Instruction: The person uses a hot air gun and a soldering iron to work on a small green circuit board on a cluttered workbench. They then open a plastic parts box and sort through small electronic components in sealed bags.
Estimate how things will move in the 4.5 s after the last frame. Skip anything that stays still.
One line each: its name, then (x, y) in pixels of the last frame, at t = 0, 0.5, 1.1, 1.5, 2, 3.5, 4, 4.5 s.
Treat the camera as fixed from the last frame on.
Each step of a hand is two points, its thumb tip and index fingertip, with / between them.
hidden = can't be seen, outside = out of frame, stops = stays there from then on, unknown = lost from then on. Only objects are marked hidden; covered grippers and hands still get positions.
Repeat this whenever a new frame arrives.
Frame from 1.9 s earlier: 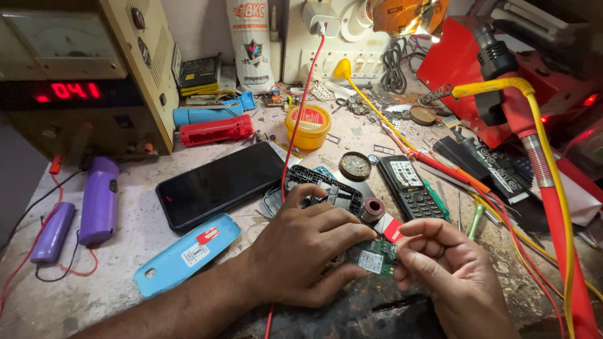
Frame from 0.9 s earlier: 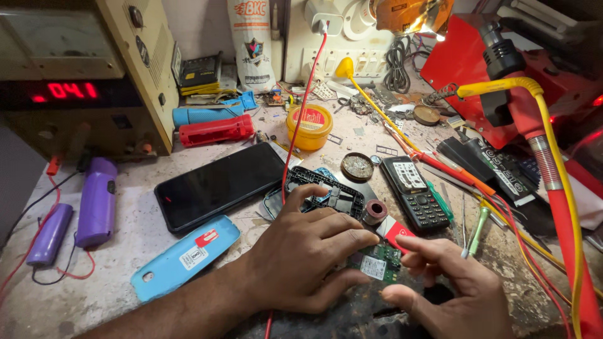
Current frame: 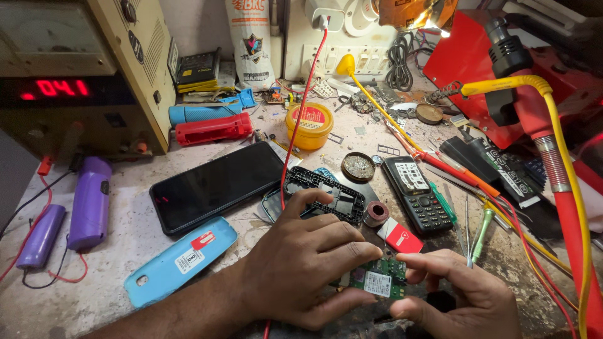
small green circuit board: (375, 278) (375, 278) (374, 281) (373, 282) (373, 281) hidden hidden (353, 285)
left hand: (370, 305)/(377, 257) (370, 306)/(376, 258) (365, 305)/(374, 261) (363, 305)/(374, 263) (364, 303)/(374, 264) (219, 319)/(227, 302) (215, 317)/(222, 294) (249, 309)/(241, 242)
right hand: (395, 314)/(403, 261) (393, 314)/(402, 262) (394, 314)/(400, 263) (393, 316)/(400, 265) (391, 316)/(401, 264) outside outside outside

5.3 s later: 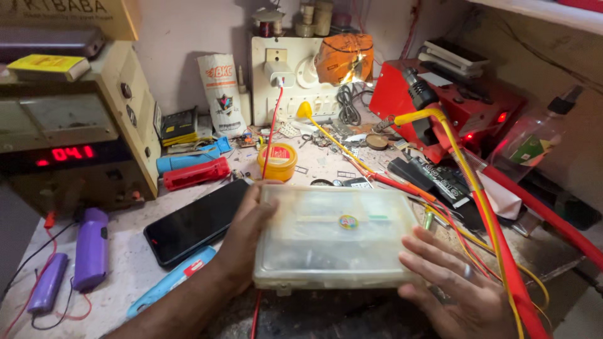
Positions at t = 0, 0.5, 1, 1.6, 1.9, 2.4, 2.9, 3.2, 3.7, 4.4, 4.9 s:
translucent plastic parts box: (334, 235) (300, 206) (306, 212) (304, 216) (299, 212) (297, 210) (297, 211) (297, 212) (299, 212) (296, 208) (294, 207)
clear strip of small components: hidden hidden hidden hidden hidden (342, 227) (348, 253) (344, 254) (358, 261) hidden hidden
left hand: (274, 194)/(286, 184) (231, 174)/(241, 157) (264, 255)/(245, 156) (237, 177)/(238, 180) (235, 176)/(237, 178) (232, 179)/(232, 181) (231, 178)/(233, 181) (231, 178)/(233, 179) (230, 178)/(232, 173) (229, 180)/(233, 173) (227, 179)/(229, 169)
right hand: (401, 286)/(406, 256) (358, 239)/(359, 214) (361, 241)/(360, 213) (360, 172)/(392, 142) (321, 258)/(317, 234) (365, 224)/(353, 214) (366, 265)/(366, 241) (356, 269)/(356, 244) (357, 270)/(354, 240) (312, 246)/(308, 233) (297, 236)/(291, 221)

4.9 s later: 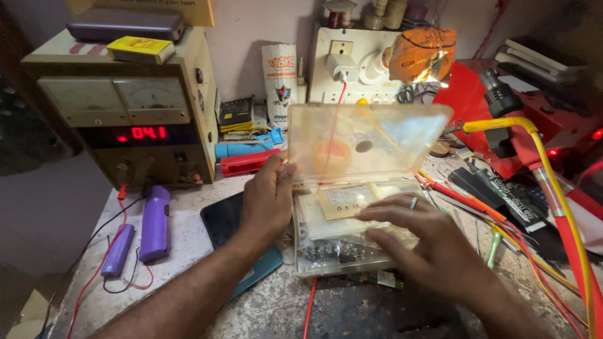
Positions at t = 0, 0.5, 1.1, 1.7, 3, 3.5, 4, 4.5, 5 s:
clear strip of metal connectors: hidden hidden hidden (373, 241) (441, 254) (459, 250) (489, 257) (486, 261) (467, 259)
left hand: (294, 166)/(294, 156) (295, 169)/(270, 134) (394, 281)/(388, 209) (382, 258)/(391, 215) (370, 264)/(387, 256) (398, 282)/(398, 260) (396, 282)/(399, 261) (395, 278)/(401, 258) (388, 268)/(399, 243)
right hand: (369, 235)/(361, 218) (450, 225)/(435, 211) (456, 267)/(440, 251) (440, 264)/(417, 235) (459, 255)/(455, 240) (497, 257)/(527, 221) (502, 250)/(511, 216) (496, 250)/(503, 216) (488, 255)/(511, 220)

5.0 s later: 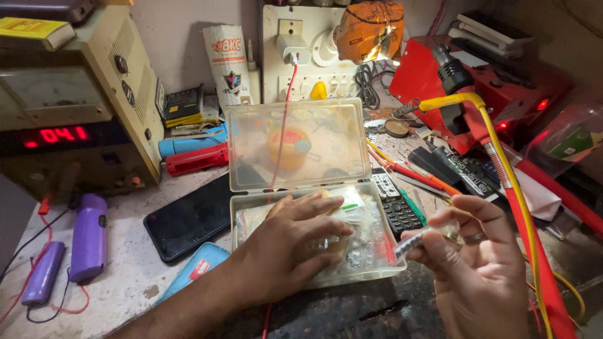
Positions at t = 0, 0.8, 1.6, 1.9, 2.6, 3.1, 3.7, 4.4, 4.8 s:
clear strip of metal connectors: (415, 242) (398, 241) hidden hidden hidden hidden hidden hidden hidden
left hand: (337, 261)/(348, 233) (317, 245)/(330, 222) (316, 256)/(328, 259) (322, 258)/(325, 258) stops
right hand: (433, 237)/(454, 198) (419, 238)/(423, 220) (392, 248)/(375, 240) (383, 266)/(370, 257) (373, 279)/(359, 274) (374, 247)/(377, 246) (360, 270)/(354, 263) (387, 210)/(378, 196) (386, 229)/(372, 204)

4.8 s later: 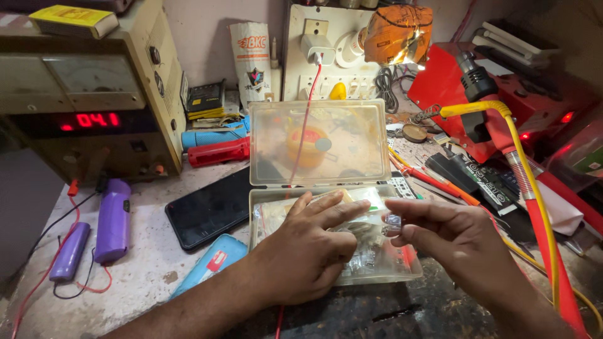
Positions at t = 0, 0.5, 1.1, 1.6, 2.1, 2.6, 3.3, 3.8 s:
short clear connector packet: (392, 224) (398, 225) (397, 229) (398, 218) (395, 224) (412, 227) (429, 234) hidden
left hand: (342, 259)/(344, 257) (341, 259)/(343, 258) (342, 258)/(343, 257) (342, 259)/(343, 258) (340, 259)/(342, 258) (341, 260)/(342, 260) (336, 256)/(365, 244) (329, 253)/(362, 235)
right hand: (406, 232)/(392, 206) (404, 232)/(395, 211) (409, 242)/(398, 211) (405, 232)/(406, 196) (404, 241)/(397, 208) (414, 242)/(413, 219) (425, 248)/(432, 227) (403, 267)/(392, 252)

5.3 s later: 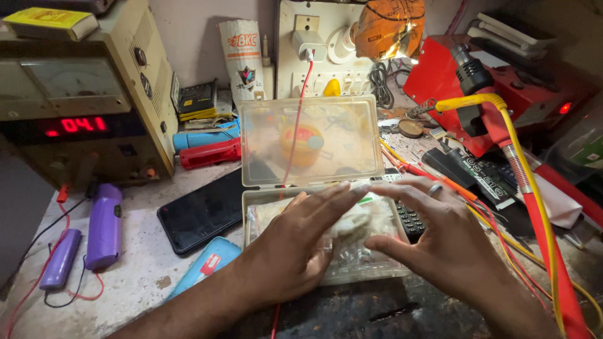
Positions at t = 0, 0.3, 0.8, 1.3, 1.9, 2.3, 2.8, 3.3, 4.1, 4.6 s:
tan labelled packet: hidden (328, 204) (312, 206) (308, 165) (298, 166) (287, 172) (260, 146) (282, 146) hidden hidden
clear bag with black component strip: hidden hidden hidden (311, 212) (322, 209) (330, 188) (281, 143) (289, 159) (281, 152) (283, 151)
clear bag of small dark components: hidden hidden hidden hidden hidden hidden (321, 205) (342, 178) (309, 169) (303, 162)
whitish plastic parts bag: hidden hidden hidden hidden hidden hidden hidden hidden (313, 222) (320, 186)
left hand: (331, 245)/(362, 182) (357, 256)/(320, 145) (317, 233)/(312, 180) (286, 165)/(292, 162) (291, 170)/(298, 164) (314, 189)/(314, 174) (272, 151)/(242, 102) (273, 156)/(286, 145) (293, 166)/(291, 163) (285, 166)/(295, 161)
right hand: (372, 241)/(381, 187) (388, 230)/(383, 205) (358, 238)/(360, 218) (342, 226)/(346, 180) (356, 194)/(358, 184) (368, 160)/(360, 155) (338, 231)/(334, 197) (373, 165)/(371, 156) (340, 211)/(344, 190) (344, 176)/(340, 170)

